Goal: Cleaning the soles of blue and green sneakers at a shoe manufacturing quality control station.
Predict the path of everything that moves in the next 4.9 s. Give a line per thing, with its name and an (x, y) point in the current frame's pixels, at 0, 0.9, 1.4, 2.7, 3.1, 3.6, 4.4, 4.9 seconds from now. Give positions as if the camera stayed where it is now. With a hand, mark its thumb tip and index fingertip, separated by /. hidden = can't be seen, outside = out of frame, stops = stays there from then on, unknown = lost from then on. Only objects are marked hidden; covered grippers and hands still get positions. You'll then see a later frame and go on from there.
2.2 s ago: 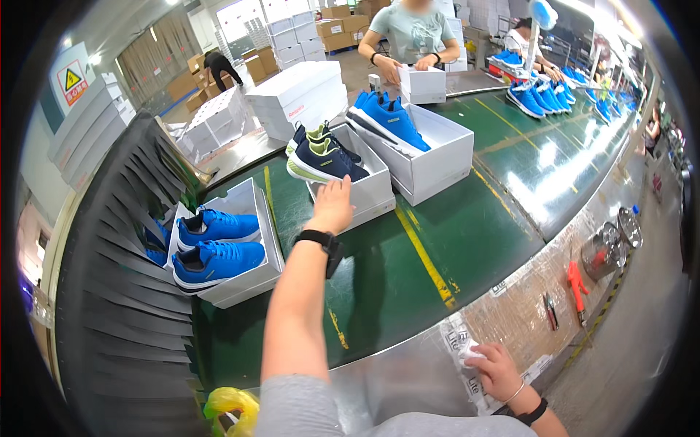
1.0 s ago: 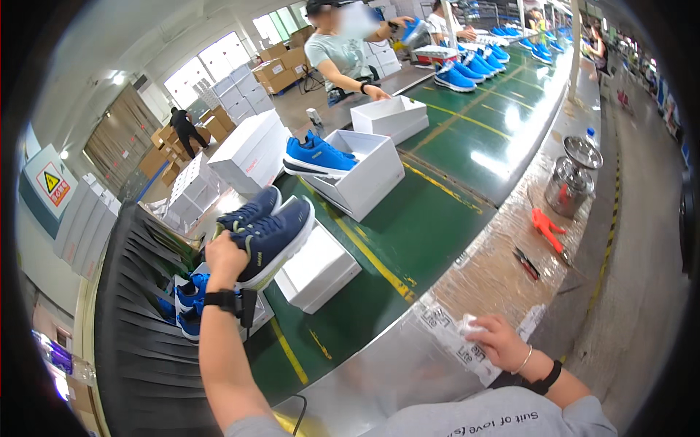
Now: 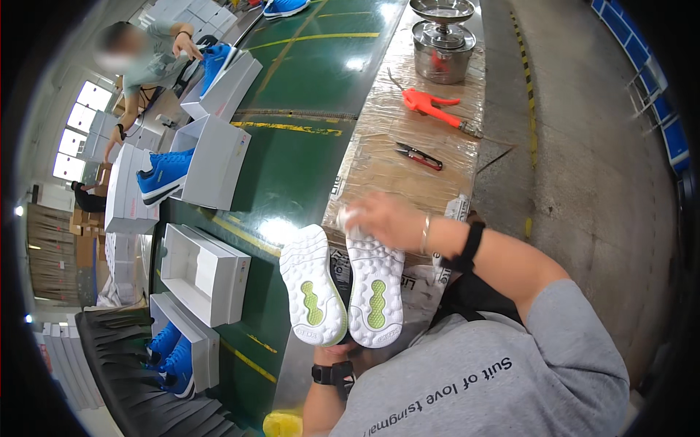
pair of navy and green sneakers: (343, 284) (341, 273) (340, 263) (200, 290) (169, 305) (184, 316) stops
large white shoebox: (210, 162) (210, 162) (210, 162) (210, 162) (210, 162) (194, 187) (215, 248) (215, 248)
white cleaning cloth: (348, 219) (390, 314) (350, 324) (369, 185) (380, 190) (383, 190) stops
left hand: (318, 306)/(340, 293) (355, 295)/(357, 274) (334, 285)/(349, 269) (216, 314)/(211, 303) (165, 322)/(165, 318) (192, 223)/(174, 208) (231, 295)/(203, 277) (177, 258)/(164, 250)
right hand: (366, 234)/(349, 234) (421, 326)/(401, 334) (384, 314)/(358, 331) (387, 186)/(369, 183) (399, 198)/(381, 195) (403, 200)/(384, 195) stops

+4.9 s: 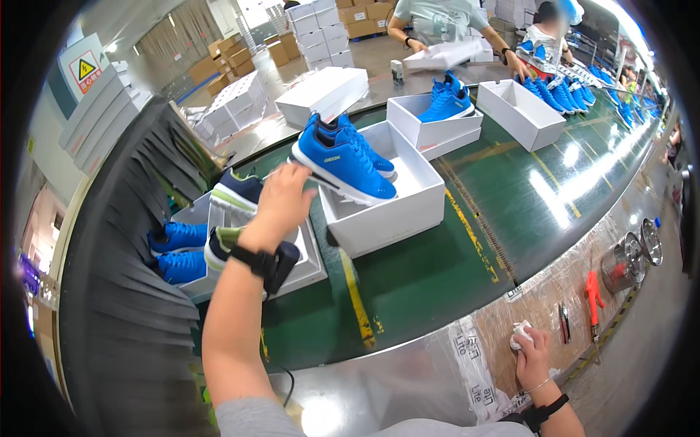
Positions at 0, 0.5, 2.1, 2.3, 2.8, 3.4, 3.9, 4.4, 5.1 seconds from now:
pair of blue sneakers: (343, 160) (325, 170) hidden hidden hidden hidden hidden (470, 364) (470, 353)
white cleaning cloth: (520, 334) (514, 335) (489, 411) (519, 317) (495, 335) (508, 315) (501, 352) (507, 408) (480, 411)
left hand: (311, 194)/(309, 174) (301, 139)/(297, 134) unknown
right hand: (522, 354)/(517, 341) (512, 357)/(510, 342) (493, 429)/(487, 428) (519, 336)/(517, 327) (504, 348)/(499, 346) (516, 328)/(509, 322) (509, 371)/(502, 367) (514, 416)/(514, 409) (498, 410)/(487, 411)

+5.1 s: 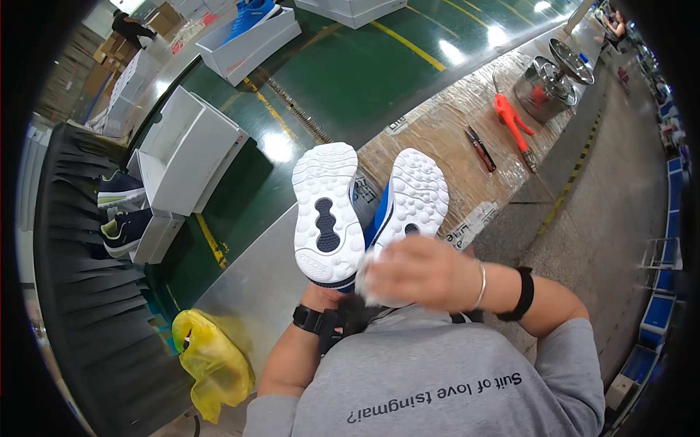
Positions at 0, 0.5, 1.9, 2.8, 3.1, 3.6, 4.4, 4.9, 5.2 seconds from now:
pair of blue sneakers: (367, 216) (369, 220) (389, 231) (354, 192) (350, 187) (323, 166) (127, 158) (140, 149) (140, 149)
white shoebox: (249, 46) (249, 46) (249, 46) (249, 46) (249, 46) (249, 46) (249, 46) (249, 46) (231, 56)
white cleaning cloth: (370, 280) (405, 249) (308, 165) (501, 189) (496, 186) (483, 187) (434, 181) (433, 178) (445, 181)
left hand: (331, 233)/(352, 222) (326, 233)/(348, 221) (338, 223)/(356, 215) (352, 211)/(368, 208) (348, 213)/(363, 210) (292, 171)/(306, 164) (114, 183)/(113, 171) (202, 91)/(198, 74) (231, 89)/(217, 71)
right hand: (402, 277)/(376, 278) (429, 262)/(409, 255) (324, 163)/(304, 168) (507, 190)/(503, 174) (501, 187)/(497, 172) (492, 185)/(487, 169) (444, 187)/(437, 175) (435, 185)/(429, 173) (451, 185)/(445, 172)

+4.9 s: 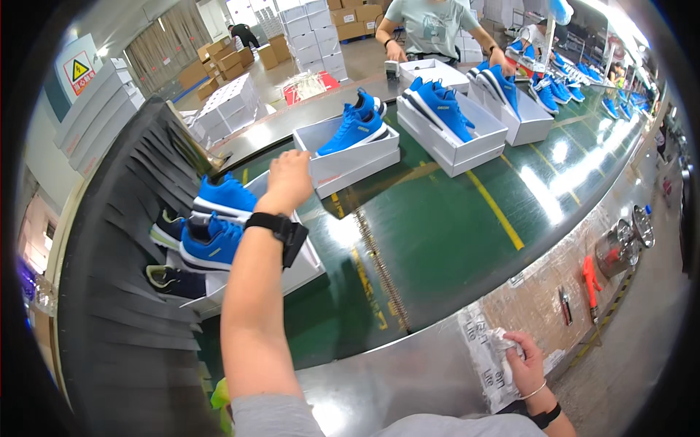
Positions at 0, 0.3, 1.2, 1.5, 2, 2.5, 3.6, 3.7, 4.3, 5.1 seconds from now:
pair of blue sneakers: (355, 125) (355, 125) (353, 130) (355, 147) (368, 169) (333, 150) (331, 137) (340, 136) (543, 288) (581, 280)
white shoebox: (348, 153) (340, 155) (338, 160) (342, 172) (351, 191) (311, 201) stops
white shoebox lid: (359, 174) (362, 173) (365, 176) (364, 190) (372, 213) (380, 204) stops
white cleaning cloth: (509, 345) (516, 346) (510, 340) (509, 336) (511, 333) (525, 341) (515, 331) (515, 330) (551, 344) (551, 344)
orange air blow gun: (591, 280) (591, 280) (591, 280) (591, 280) (591, 280) (591, 280) (591, 280) (591, 280) (585, 272) (602, 397)
left hand: (306, 179)/(306, 158) (332, 183)/(322, 155) (330, 182)/(325, 168) (322, 189)/(312, 179) (338, 201)/(325, 178) (341, 155)/(324, 139) (338, 135)/(324, 114) (346, 136)/(333, 114) (526, 299)/(536, 298) (560, 315)/(564, 313)
right hand: (509, 352)/(507, 341) (519, 351)/(519, 338) (514, 347)/(512, 336) (513, 343)/(511, 331) (514, 344)/(513, 332) (526, 348)/(526, 336) (508, 351)/(506, 336) (506, 351)/(504, 336) (582, 291)/(594, 271) (583, 403)/(588, 390)

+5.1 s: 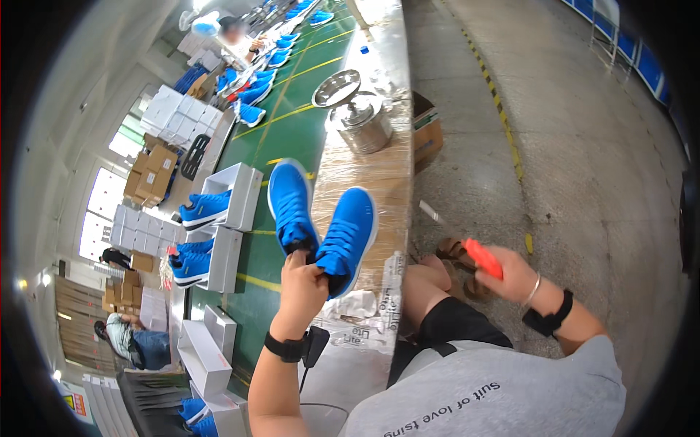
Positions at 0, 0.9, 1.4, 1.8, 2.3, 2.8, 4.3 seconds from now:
pair of blue sneakers: (323, 227) (419, 233) (318, 270) (302, 341) (329, 351) (335, 354) (312, 333)
white cleaning cloth: (357, 304) (357, 304) (357, 304) (357, 304) (320, 282) (295, 298) (294, 267)
orange air blow gun: (482, 259) (525, 305) (469, 319) (368, 195) (349, 188) stops
left hand: (322, 279)/(328, 271) (415, 266)/(411, 244) (350, 305)/(328, 280) (328, 349)/(316, 334) (313, 374)/(327, 354) (320, 374)/(335, 353) (290, 365)/(297, 348)
right hand: (475, 279)/(474, 257) (520, 320)/(524, 312) (471, 328)/(468, 312) (372, 206)/(382, 196) (342, 279)/(326, 269) (318, 306)/(300, 305) (321, 264)/(303, 268)

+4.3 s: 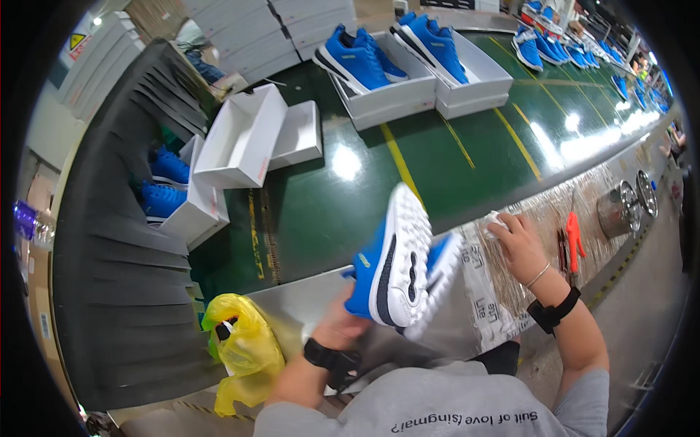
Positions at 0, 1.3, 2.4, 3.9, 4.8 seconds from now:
pair of blue sneakers: (405, 265) (342, 202) (342, 202) (277, 166) (249, 126)
white shoebox: (241, 137) (273, 118) (269, 125) (290, 119) (290, 119)
white cleaning cloth: (495, 222) (521, 248) stops
left hand: (363, 278)/(385, 268) (243, 161)/(243, 155) (284, 146)/(269, 138) (253, 176)/(257, 164) (232, 143)/(232, 140)
right hand: (501, 246)/(490, 228) (469, 288)/(464, 273) (475, 283)/(470, 267) (483, 272)/(480, 258) (483, 273)/(481, 259)

